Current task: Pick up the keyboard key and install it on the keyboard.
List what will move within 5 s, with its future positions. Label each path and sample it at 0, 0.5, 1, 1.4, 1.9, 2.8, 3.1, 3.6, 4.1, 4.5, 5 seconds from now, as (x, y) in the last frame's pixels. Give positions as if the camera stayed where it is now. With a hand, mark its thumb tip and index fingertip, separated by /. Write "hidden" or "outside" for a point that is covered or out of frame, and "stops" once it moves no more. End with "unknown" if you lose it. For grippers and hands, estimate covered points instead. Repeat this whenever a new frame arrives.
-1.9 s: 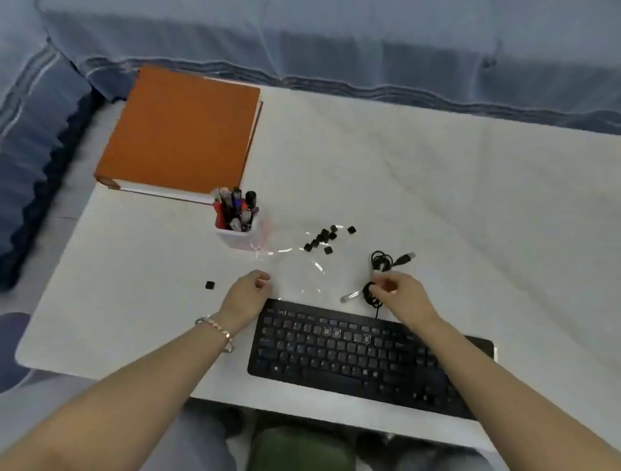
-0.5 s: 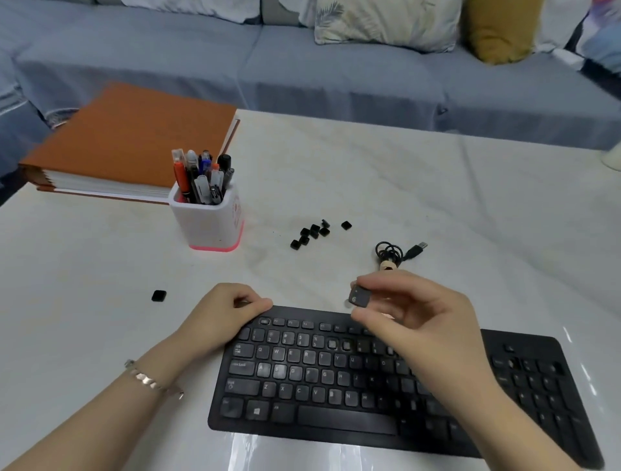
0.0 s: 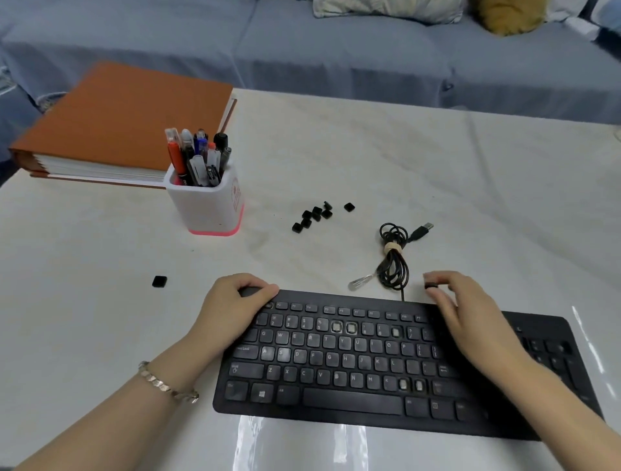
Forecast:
black keyboard: (400, 361) (403, 347) (389, 323) (394, 321) stops
black keycap: (431, 286) (441, 276) (421, 257) (362, 279) (341, 296) (321, 292) stops
black keycap: (159, 282) (159, 282) (159, 282) (159, 282) (159, 282) (159, 282) (159, 282) (159, 282) (166, 281) (258, 265) (349, 283)
left hand: (277, 284)/(277, 292) (277, 268)/(278, 271) (269, 257)/(270, 262) (344, 278)/(346, 275) (337, 289)/(344, 284) (293, 306)/(283, 266) (292, 306)/(282, 268) (291, 306)/(283, 269) (166, 280)/(173, 273) (255, 260)/(268, 259) (344, 283)/(360, 274)
right hand: (423, 291)/(417, 283) (439, 276)/(435, 274) (419, 257)/(416, 254) (345, 292)/(361, 262) (334, 309)/(335, 290) (325, 298)/(326, 292) (326, 300)/(323, 294) (328, 308)/(326, 292) (330, 302)/(323, 296) (331, 302)/(319, 287) (344, 292)/(345, 255)

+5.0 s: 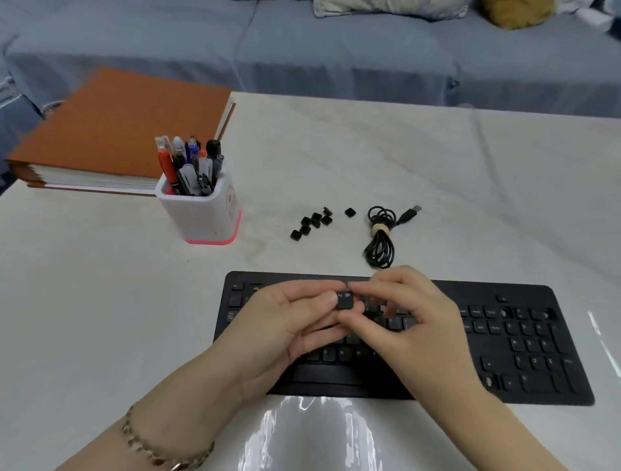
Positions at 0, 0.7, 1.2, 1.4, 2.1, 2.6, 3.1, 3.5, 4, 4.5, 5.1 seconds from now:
black keycap: (344, 300) (339, 305) (337, 305) (338, 304) (337, 304) (338, 304) (338, 305) (338, 304) (338, 303) (336, 304) (328, 304)
left hand: (339, 300)/(357, 290) (303, 306)/(293, 276) (301, 305)/(294, 276) (301, 305)/(294, 276) (300, 305)/(294, 275) (300, 304)/(293, 275) (299, 304)/(292, 274) (300, 305)/(293, 275) (299, 304)/(292, 275) (300, 305)/(294, 276) (297, 306)/(296, 280)
right hand: (339, 311)/(340, 271) (343, 312)/(338, 305) (341, 308)/(335, 305) (340, 308)/(333, 304) (344, 324)/(337, 303) (338, 306)/(334, 302) (338, 312)/(334, 311) (341, 309)/(338, 304) (343, 306)/(336, 300) (333, 309)/(341, 318) (311, 238)/(309, 237)

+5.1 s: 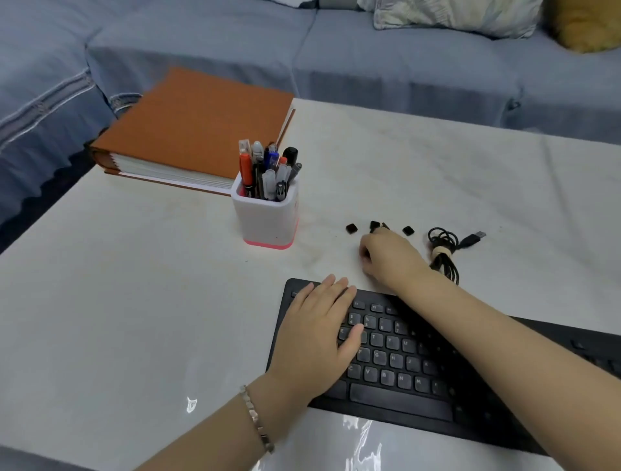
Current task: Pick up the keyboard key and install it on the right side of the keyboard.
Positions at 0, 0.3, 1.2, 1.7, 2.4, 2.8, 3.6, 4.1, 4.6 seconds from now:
black keycap: hidden hidden (466, 336) (503, 382) (559, 434) (558, 433) hidden hidden hidden
left hand: (359, 323)/(355, 295) (361, 323)/(355, 293) (483, 355)/(489, 328) (492, 389)/(528, 378) (563, 447)/(559, 435) (555, 438)/(552, 427) (547, 428)/(553, 427) (532, 430)/(552, 428) (546, 438)/(537, 426)
right hand: (368, 253)/(365, 251) (395, 276)/(392, 271) (462, 338)/(456, 323) (591, 371)/(581, 364) outside outside outside outside outside

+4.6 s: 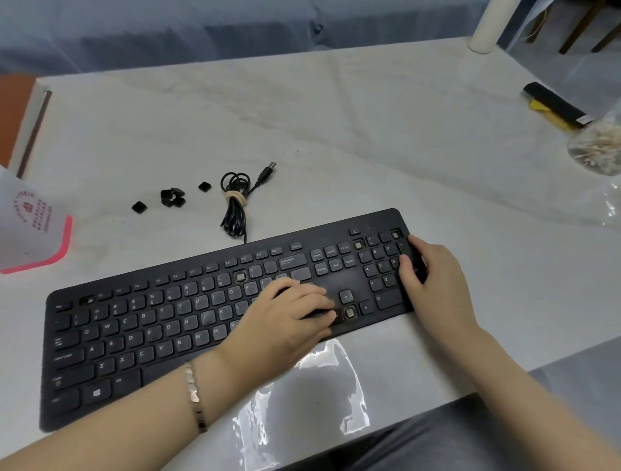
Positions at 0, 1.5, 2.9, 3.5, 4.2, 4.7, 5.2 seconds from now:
left hand: (331, 324)/(332, 316) (335, 310)/(332, 313) (339, 314)/(343, 308) (340, 311)/(338, 312) (308, 313)/(308, 288) (288, 315)/(279, 275) (287, 315)/(278, 275)
right hand: (402, 255)/(402, 236) (401, 258)/(405, 234) (402, 257)/(405, 233) (401, 257)/(404, 232) (336, 322)/(327, 304) (337, 320)/(329, 306) (340, 322)/(330, 309)

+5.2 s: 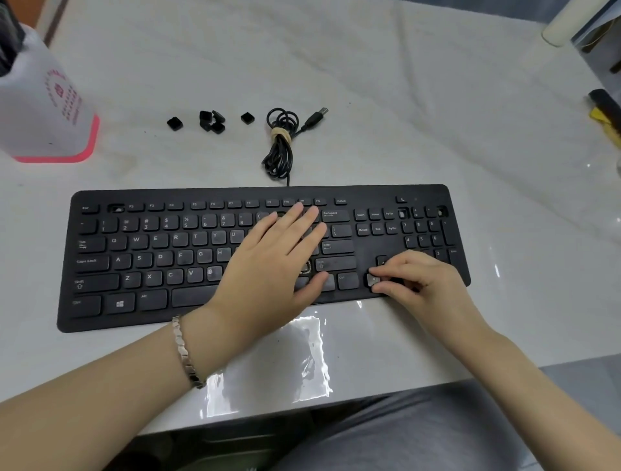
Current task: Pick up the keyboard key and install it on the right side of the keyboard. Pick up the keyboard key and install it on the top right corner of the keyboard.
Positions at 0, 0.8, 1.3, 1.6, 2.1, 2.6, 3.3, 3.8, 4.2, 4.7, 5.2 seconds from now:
black keycap: hidden hidden (397, 258) (377, 251) (382, 262) (386, 265) (305, 220) (288, 215) (250, 172) (222, 185) (222, 185)
black keycap: (218, 128) (218, 128) (218, 128) (218, 128) (218, 128) (218, 128) (218, 128) (218, 128) (218, 128) (218, 126) (179, 96)
left hand: (323, 267)/(317, 226) (322, 267)/(317, 227) (324, 268)/(318, 229) (324, 267)/(318, 228) (322, 268)/(318, 228) (322, 270)/(318, 230) (193, 220)/(188, 188) (190, 222)/(188, 197) (174, 209)/(185, 197) (166, 203)/(187, 198) (167, 204)/(189, 198)
right hand: (372, 286)/(364, 271) (365, 279)/(360, 273) (377, 264)/(369, 243) (367, 262)/(368, 229) (367, 279)/(374, 252) (375, 282)/(383, 255) (287, 230)/(290, 212) (282, 221)/(274, 202) (235, 174)/(241, 172) (207, 134)/(213, 123) (183, 94)/(169, 80)

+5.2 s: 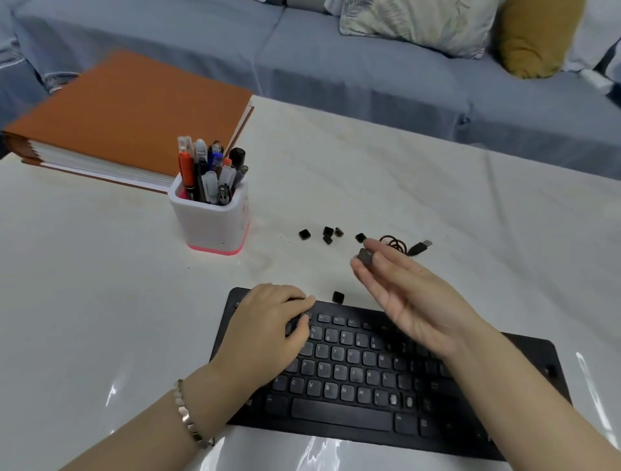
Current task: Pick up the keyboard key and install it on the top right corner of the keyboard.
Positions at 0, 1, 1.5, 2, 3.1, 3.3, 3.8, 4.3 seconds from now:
black keycap: (365, 256) (534, 389) (532, 363) (510, 363) (512, 365) (511, 364) stops
left hand: (306, 315)/(314, 307) (395, 352)/(383, 327) (406, 359)/(392, 324) stops
right hand: (375, 261)/(361, 245) (519, 390)/(522, 383) (530, 371)/(530, 351) (518, 371)/(509, 360) (522, 366)/(502, 357) (525, 365)/(501, 358) (514, 364)/(506, 353) (525, 370)/(505, 357)

